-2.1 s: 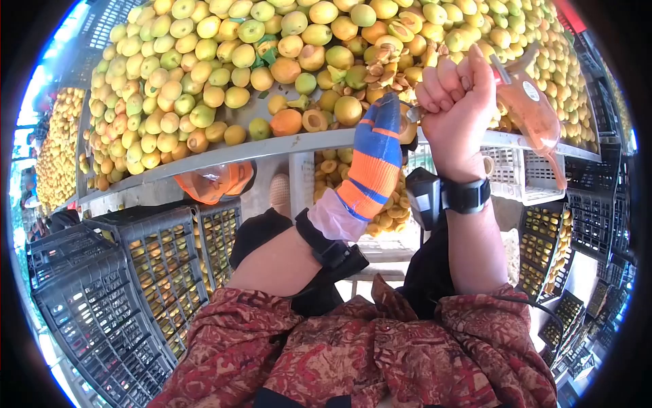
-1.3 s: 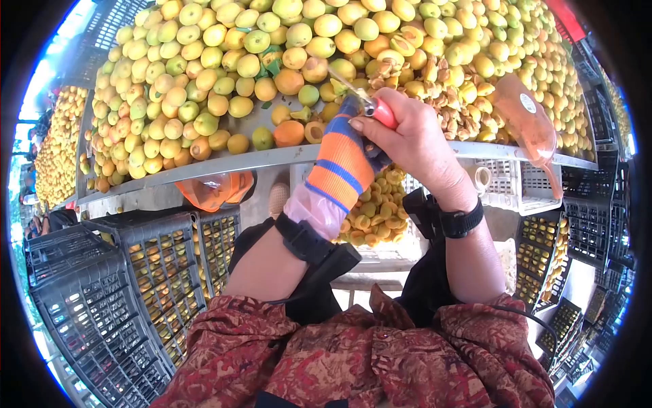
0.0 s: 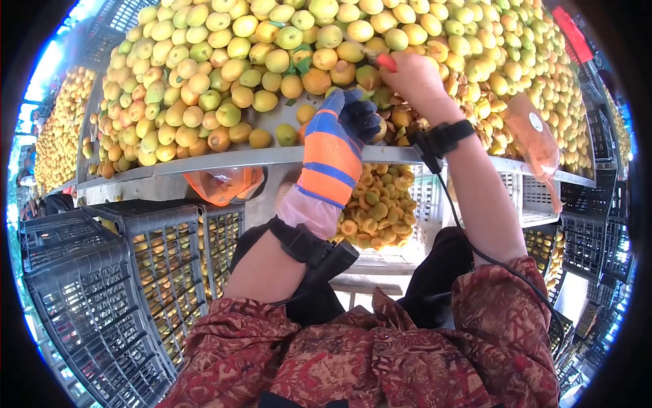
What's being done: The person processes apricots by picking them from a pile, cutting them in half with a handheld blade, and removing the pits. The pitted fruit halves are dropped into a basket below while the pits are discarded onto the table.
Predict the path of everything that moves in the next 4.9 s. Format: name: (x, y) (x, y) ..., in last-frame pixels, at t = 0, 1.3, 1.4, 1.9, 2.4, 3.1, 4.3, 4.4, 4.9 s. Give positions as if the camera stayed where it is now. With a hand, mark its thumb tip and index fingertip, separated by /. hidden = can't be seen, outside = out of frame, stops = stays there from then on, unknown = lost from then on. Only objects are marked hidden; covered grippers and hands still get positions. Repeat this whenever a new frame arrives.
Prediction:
red-handled curved pitting knife: (381, 60) (536, 121) (538, 126) (510, 112) (497, 101) (453, 82) (517, 106) (518, 110) (500, 110)
yellow apricot: (375, 128) (416, 131) (429, 138) (427, 148) (422, 150) hidden hidden hidden hidden
yellow apricot: hidden hidden hidden hidden hidden hidden (420, 132) (425, 138) (429, 145)
left hand: (336, 92)/(358, 95) (404, 96)/(429, 118) (421, 102)/(439, 126) (423, 113)/(424, 134) (423, 121)/(435, 140) (438, 152)/(436, 176) (403, 107)/(419, 113) (413, 113)/(423, 120) (419, 121)/(425, 126)
right hand: (381, 73)/(394, 71) (532, 95)/(510, 127) (534, 99)/(507, 129) (505, 91)/(483, 123) (489, 80)/(479, 114) (436, 86)/(440, 86) (510, 81)/(490, 114) (512, 86)/(488, 117) (492, 87)/(472, 122)

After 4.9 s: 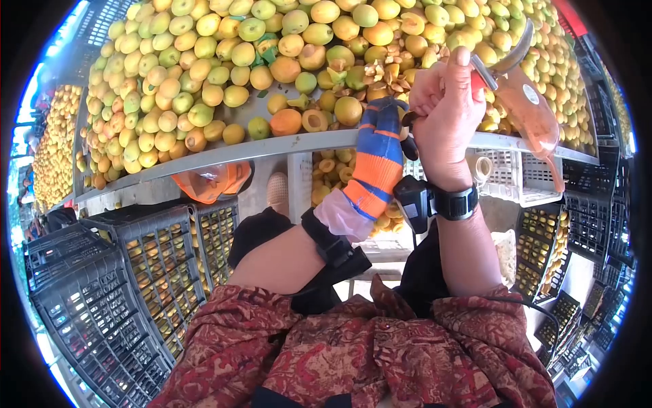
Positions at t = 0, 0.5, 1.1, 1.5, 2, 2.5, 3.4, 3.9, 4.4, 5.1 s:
red-handled curved pitting knife: (480, 78) (477, 75) (447, 76) (381, 87) (445, 49) (488, 64) (523, 88) (505, 80) (430, 68) (514, 79)
yellow apricot: (403, 124) (400, 129) (386, 139) hidden hidden hidden hidden hidden hidden hidden
yellow apricot: hidden hidden hidden hidden hidden hidden hidden hidden (383, 73) (418, 112)
left hand: (388, 99)/(398, 104) (386, 100)/(398, 112) (407, 139)/(409, 126) (340, 70)/(367, 78) (372, 103)/(389, 128) (377, 104)/(372, 93) (399, 72)/(379, 57) (395, 68)/(390, 45) (369, 54)/(387, 55) (398, 87)/(412, 92)
right hand: (466, 51)/(448, 94) (464, 55)/(449, 94) (426, 54)/(421, 99) (358, 106)/(384, 102) (412, 46)/(424, 47) (467, 58)/(468, 62) (508, 78)/(506, 81) (489, 71)/(490, 76) (413, 58)/(408, 71) (508, 54)/(488, 83)

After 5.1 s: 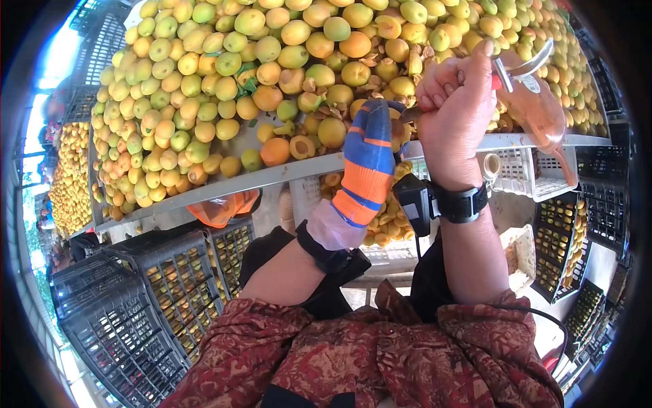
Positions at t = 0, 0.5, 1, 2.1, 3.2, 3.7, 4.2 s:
red-handled curved pitting knife: (497, 78) (476, 70) (364, 109) (481, 58) (521, 90) (508, 89) (512, 82)
left hand: (373, 106)/(392, 106) (389, 113)/(396, 106) (342, 106)/(358, 104) (361, 130)/(361, 119) (345, 136)/(351, 115) (285, 118)/(272, 100) (407, 104)/(409, 84)
right hand: (486, 47)/(467, 88) (464, 43)/(451, 83) (353, 118)/(360, 99) (452, 49)/(455, 57) (500, 82)/(500, 82) (486, 83)/(488, 79) (491, 72)/(490, 70)

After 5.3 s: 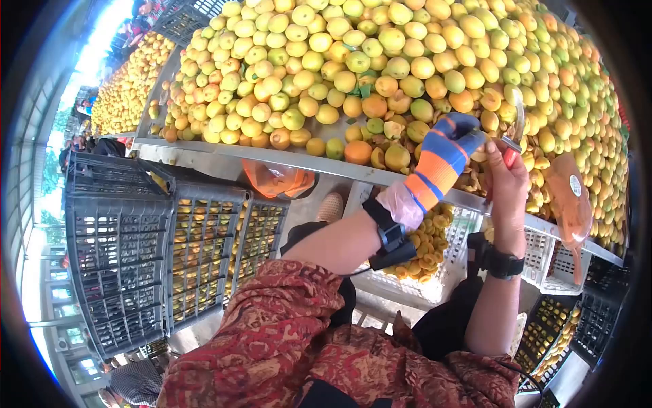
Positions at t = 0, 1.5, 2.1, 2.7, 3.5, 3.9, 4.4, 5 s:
red-handled curved pitting knife: (509, 151) (539, 128) (556, 130) (497, 130) (489, 146) (520, 145) (561, 171) (545, 159)
yellow apricot: (476, 146) (473, 160) hidden hidden hidden hidden hidden hidden
yellow apricot: hidden hidden hidden hidden hidden (450, 149) (470, 168) (465, 182)
left hand: (478, 136)/(475, 124) (475, 141)/(477, 148) (454, 104)/(451, 94) (470, 203)/(474, 190) (408, 110)/(425, 116) (440, 127)/(459, 134) (458, 147)/(475, 150) (461, 158)/(468, 159)
right hand: (488, 142)/(485, 145) (536, 111)/(517, 135) (543, 117)/(539, 135) (488, 138)/(499, 137) (469, 155)/(481, 149) (492, 131)/(486, 139) (560, 147)/(537, 169) (539, 135)/(521, 165)

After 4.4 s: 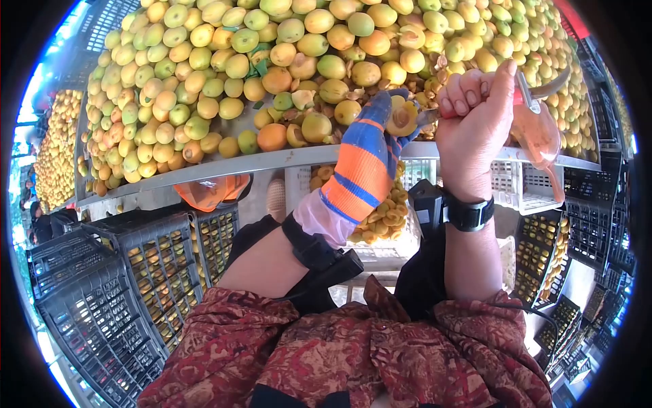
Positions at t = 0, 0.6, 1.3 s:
red-handled curved pitting knife: (521, 95) (496, 84) (463, 89)
yellow apricot: (401, 116) (400, 133) hidden
left hand: (378, 96)/(402, 94) (386, 107)/(397, 106) (396, 109)/(396, 112)
right hand: (513, 66)/(488, 98) (481, 56)/(465, 98) (457, 70)/(447, 97)

